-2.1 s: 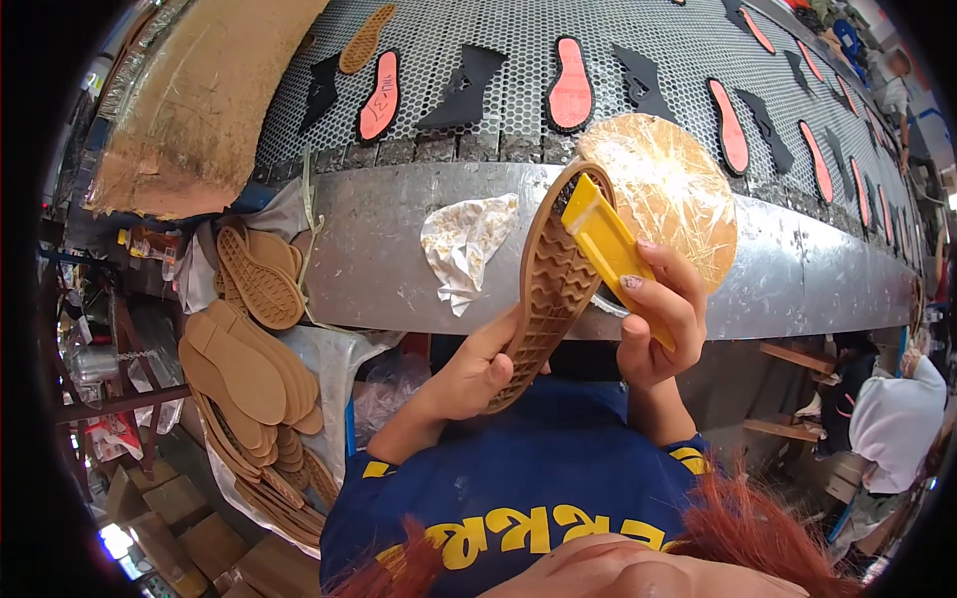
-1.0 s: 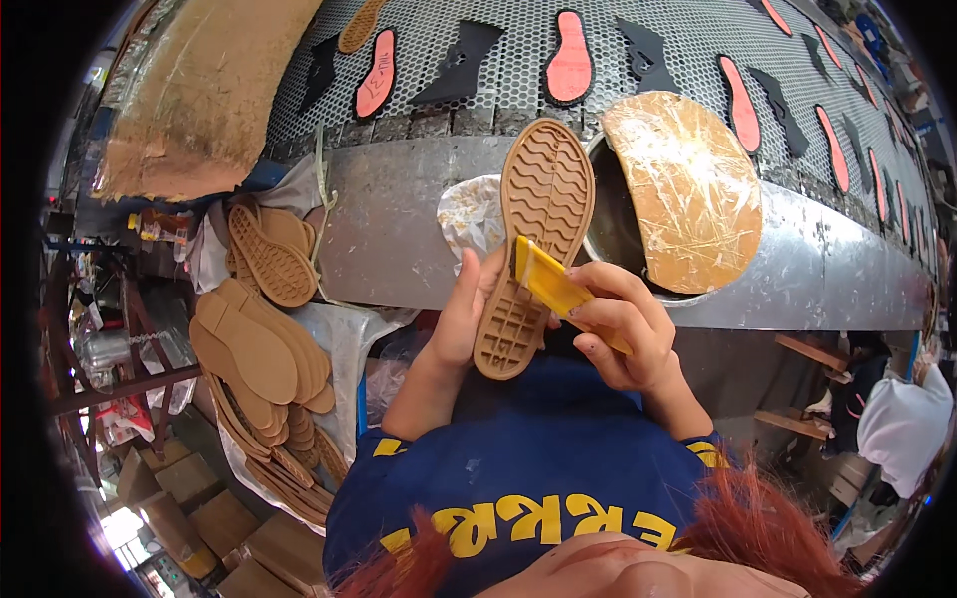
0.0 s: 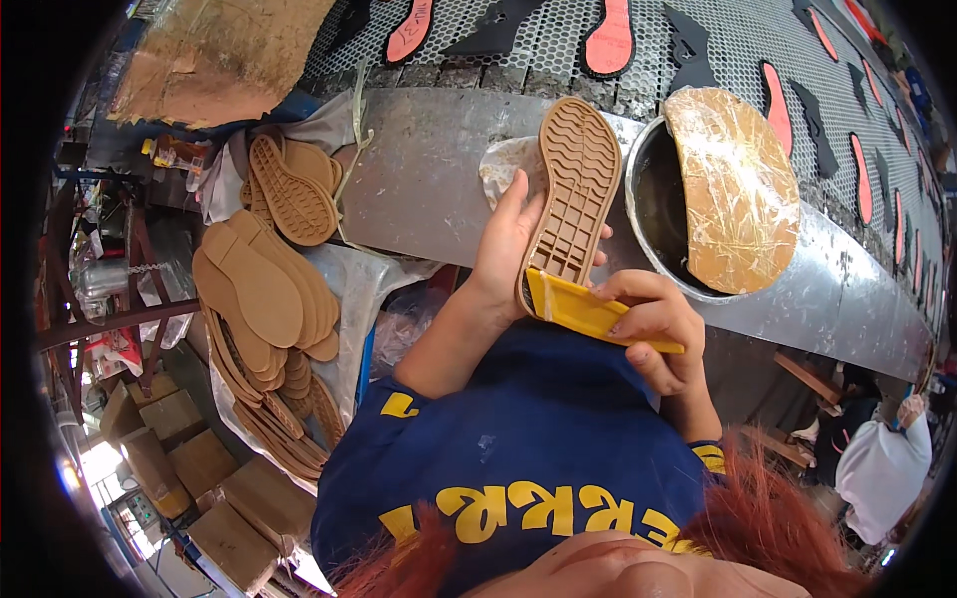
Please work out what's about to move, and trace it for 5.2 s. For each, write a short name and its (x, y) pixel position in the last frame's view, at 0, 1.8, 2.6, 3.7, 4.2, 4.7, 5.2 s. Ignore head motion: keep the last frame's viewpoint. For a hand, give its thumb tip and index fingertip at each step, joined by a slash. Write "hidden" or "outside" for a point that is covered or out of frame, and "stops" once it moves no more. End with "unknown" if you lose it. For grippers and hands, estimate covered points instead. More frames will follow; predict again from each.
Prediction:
tan rubber shoe sole: (570, 209) (437, 237) (491, 260) (564, 251) (577, 256) (511, 203) (519, 231)
yellow glue brush: (591, 311) (681, 215) (663, 216) (525, 354) (518, 367) (642, 292) (618, 178)
left hand: (511, 172)/(592, 187) (522, 233)/(426, 153) (581, 288)/(577, 197) (618, 285)/(590, 182) (607, 302)/(611, 202) (542, 257)/(551, 161) (488, 196)/(581, 202)
right hand: (621, 350)/(617, 329) (707, 215)/(703, 205) (658, 268)/(673, 245) (524, 456)/(541, 418) (545, 486)/(549, 431) (649, 357)/(703, 343) (634, 244)/(631, 225)

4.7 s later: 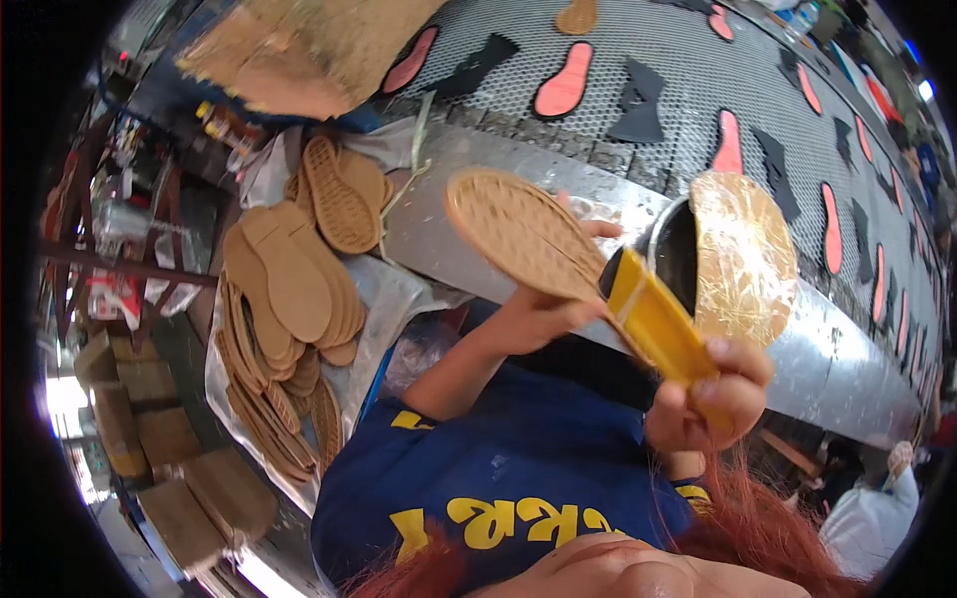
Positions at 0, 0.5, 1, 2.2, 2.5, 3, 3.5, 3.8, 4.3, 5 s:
tan rubber shoe sole: (541, 251) (543, 278) (548, 282) (569, 263) (647, 13) (633, 18) stops
yellow glue brush: (661, 329) (648, 241) (666, 254) (699, 275) (744, 278) (710, 283) (686, 277) (690, 279) (697, 281) hidden
tan rubber shoe sole: (339, 197) (339, 197) (339, 197) (339, 197) (339, 197) (339, 197) (339, 197) (339, 197) (366, 187) (452, 226)
left hand: (581, 296)/(594, 219) (537, 239)/(610, 258) (553, 248)/(617, 263) (567, 212)/(607, 216) (627, 28)/(638, 34) (428, 199)/(384, 161) (385, 208)/(361, 193) (398, 218)/(372, 200) (385, 222)/(362, 214) (343, 185)/(328, 207)
right hand: (661, 381)/(704, 370) (653, 296)/(654, 279) (663, 298)/(668, 279) (714, 290)/(725, 279) (759, 308)/(776, 299) (713, 293)/(717, 284) (668, 290)/(674, 276) (674, 294)/(679, 280) (688, 298)/(693, 286) (708, 305)/(717, 294)

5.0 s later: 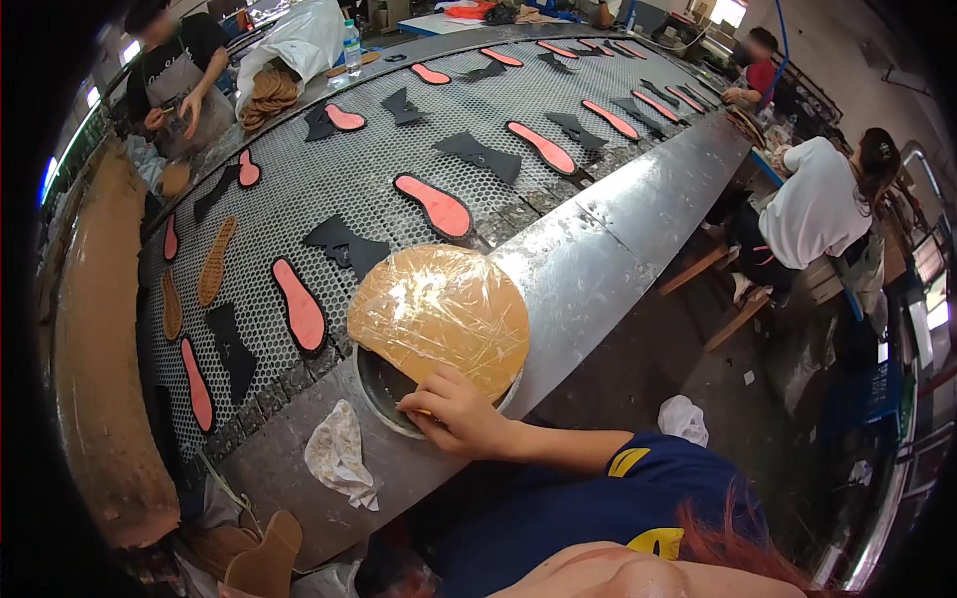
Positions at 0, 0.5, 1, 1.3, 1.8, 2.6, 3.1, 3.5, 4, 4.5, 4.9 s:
yellow glue brush: hidden hidden (437, 389) (445, 391) (486, 334) (473, 346) (485, 343) (509, 358) (518, 388) (527, 441) (510, 443)
tan rubber shoe sole: (265, 559) (268, 560) (238, 510) (281, 475) (403, 412) (449, 414) (467, 398) (493, 387) (480, 382) (445, 399) (429, 417)
left hand: (217, 585)/(229, 597) (223, 573)/(219, 585) (269, 505)/(251, 503) (294, 520)/(305, 474) (420, 502)/(388, 430) (475, 480)/(452, 409) (498, 473)/(463, 404) (496, 465)/(471, 393) (435, 438)/(441, 378) (391, 418)/(422, 357) (386, 416)/(430, 369)
right hand: (419, 416)/(410, 408) (427, 408)/(417, 402) (445, 399)/(434, 392) (452, 397)/(444, 388) (508, 336)/(502, 324) (497, 379)/(496, 345) (508, 374)/(507, 343) (548, 374)/(533, 354) (554, 403)/(539, 382) (568, 464)/(550, 434) (547, 432)/(538, 425)

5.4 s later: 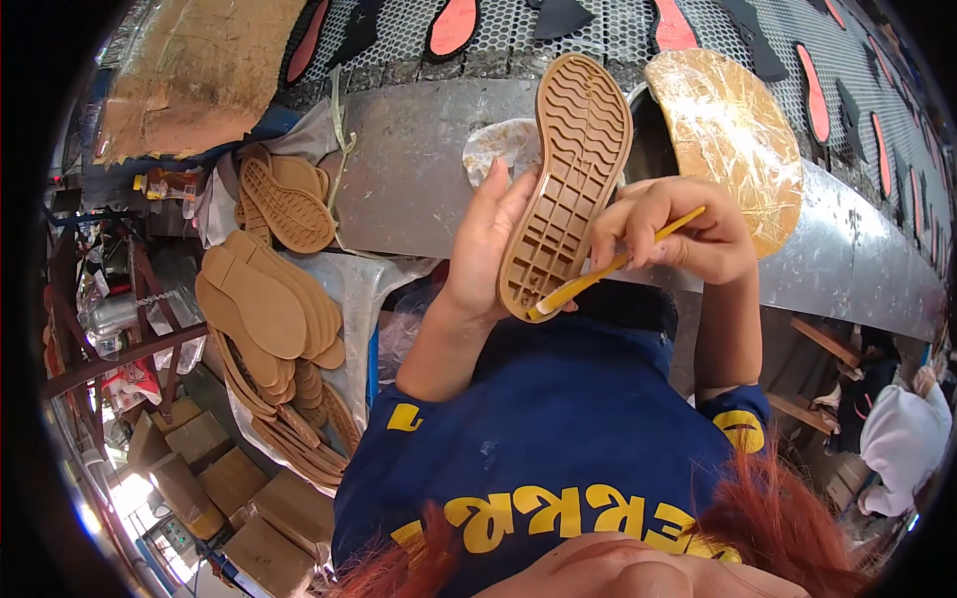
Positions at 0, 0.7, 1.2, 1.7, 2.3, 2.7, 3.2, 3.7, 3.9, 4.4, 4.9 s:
yellow glue brush: (610, 266) (690, 156) (649, 175) (694, 196) (716, 214) (711, 210) (664, 246) (562, 298) (560, 304) (576, 311) (629, 261)
tan rubber shoe sole: (567, 187) (441, 139) (411, 193) (447, 210) (554, 239) (581, 259) (592, 259) (583, 221) (577, 219) (576, 220) (562, 225)
left hand: (486, 161)/(579, 165) (419, 196)/(482, 150) (449, 188)/(381, 134) (487, 207)/(418, 146) (601, 256)/(599, 175) (638, 293)/(577, 195) (649, 271)/(571, 209) (640, 236)/(571, 143) (640, 246)/(577, 146) (584, 212)/(583, 148) (585, 252)/(574, 136)
right hand: (652, 258)/(634, 258) (712, 171)/(708, 159) (634, 207)/(636, 189) (697, 207)/(699, 191) (760, 267)/(742, 228) (725, 276)/(732, 232) (662, 333)/(678, 271) (555, 415)/(583, 348) (577, 434)/(585, 346) (624, 396)/(627, 346) (681, 349)/(675, 290)

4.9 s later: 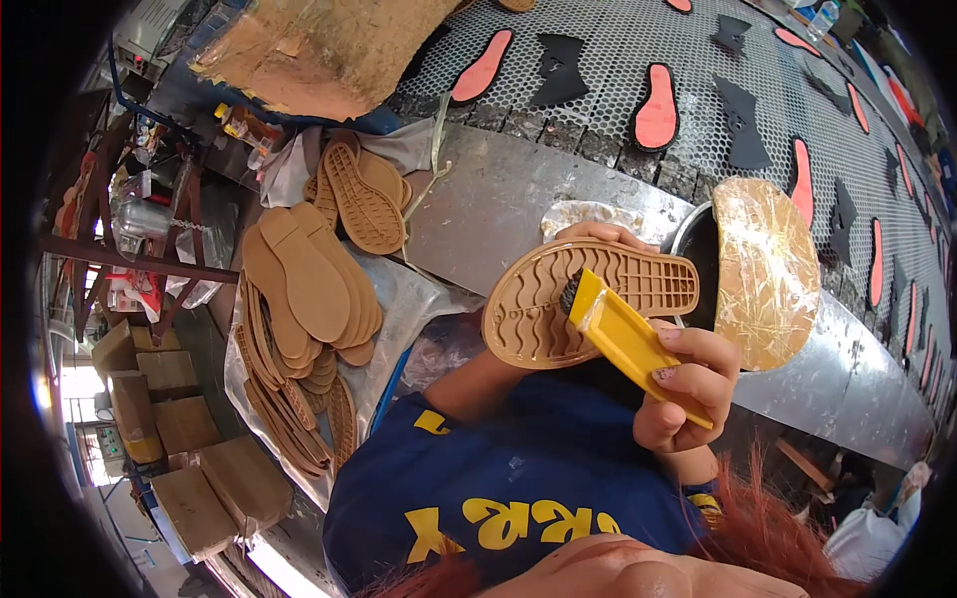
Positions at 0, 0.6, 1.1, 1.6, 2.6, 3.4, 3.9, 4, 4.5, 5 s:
yellow glue brush: (631, 341) (711, 264) (648, 303) (633, 326) (715, 338) (659, 363) (680, 372) (669, 361) (639, 387) (649, 377)
tan rubber shoe sole: (586, 299) (582, 273) (598, 285) (603, 279) (572, 248) (575, 277) (575, 286) (571, 290) (541, 301) (545, 318)
left hand: (598, 325)/(615, 227) (539, 251)/(621, 265) (566, 249)/(635, 283) (591, 237)/(650, 255) (610, 319)/(600, 212) (616, 371)/(602, 229) (627, 391)/(610, 238) (631, 401)/(617, 248) (601, 288)/(661, 297) (611, 297)/(665, 306)
right hand: (654, 419)/(662, 372) (733, 320)/(731, 285) (680, 349)/(681, 334) (671, 349)/(661, 337) (713, 372)/(732, 370) (659, 420)/(667, 423) (658, 437)/(683, 446) (650, 430)/(675, 439) (629, 444)/(655, 466) (639, 426)/(658, 455)

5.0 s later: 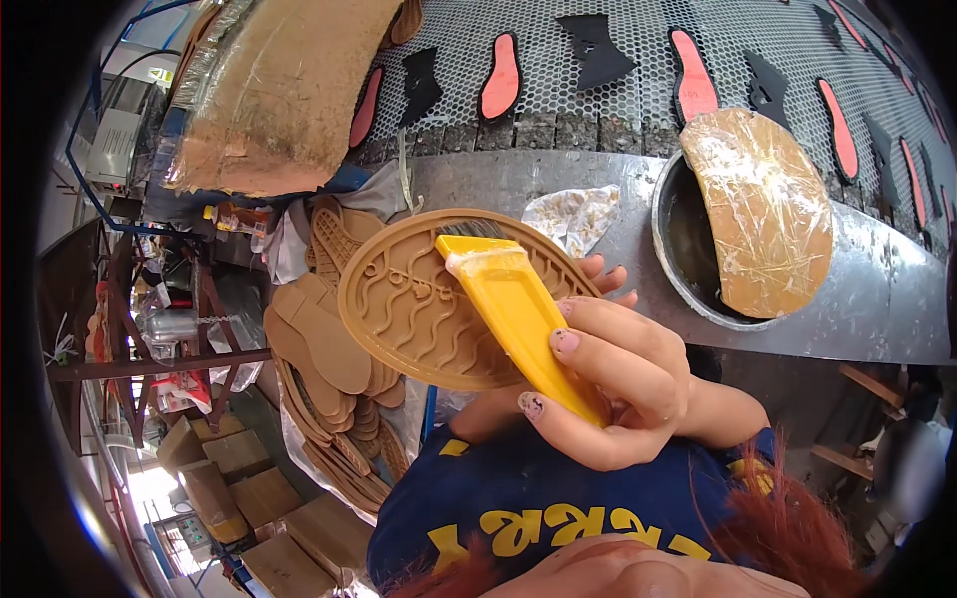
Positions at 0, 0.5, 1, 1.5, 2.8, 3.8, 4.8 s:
yellow glue brush: (520, 321) (552, 340) (598, 320) (729, 271) (745, 230) (832, 266) hidden
tan rubber shoe sole: (467, 302) (455, 302) (459, 246) (550, 236) (624, 278) (592, 108) (512, 16)
left hand: (524, 265)/(588, 257) (506, 289)/(567, 244) (490, 302)/(470, 198) (520, 237)/(575, 207) (603, 350)/(643, 308) (546, 72)/(607, 56) (415, 275)/(372, 265)
right hand: (544, 377)/(539, 398) (558, 394)/(557, 412) (622, 380)/(614, 379) (769, 309)/(772, 274) (687, 288)/(690, 261) (844, 266)/(839, 240) (792, 245)/(787, 225)

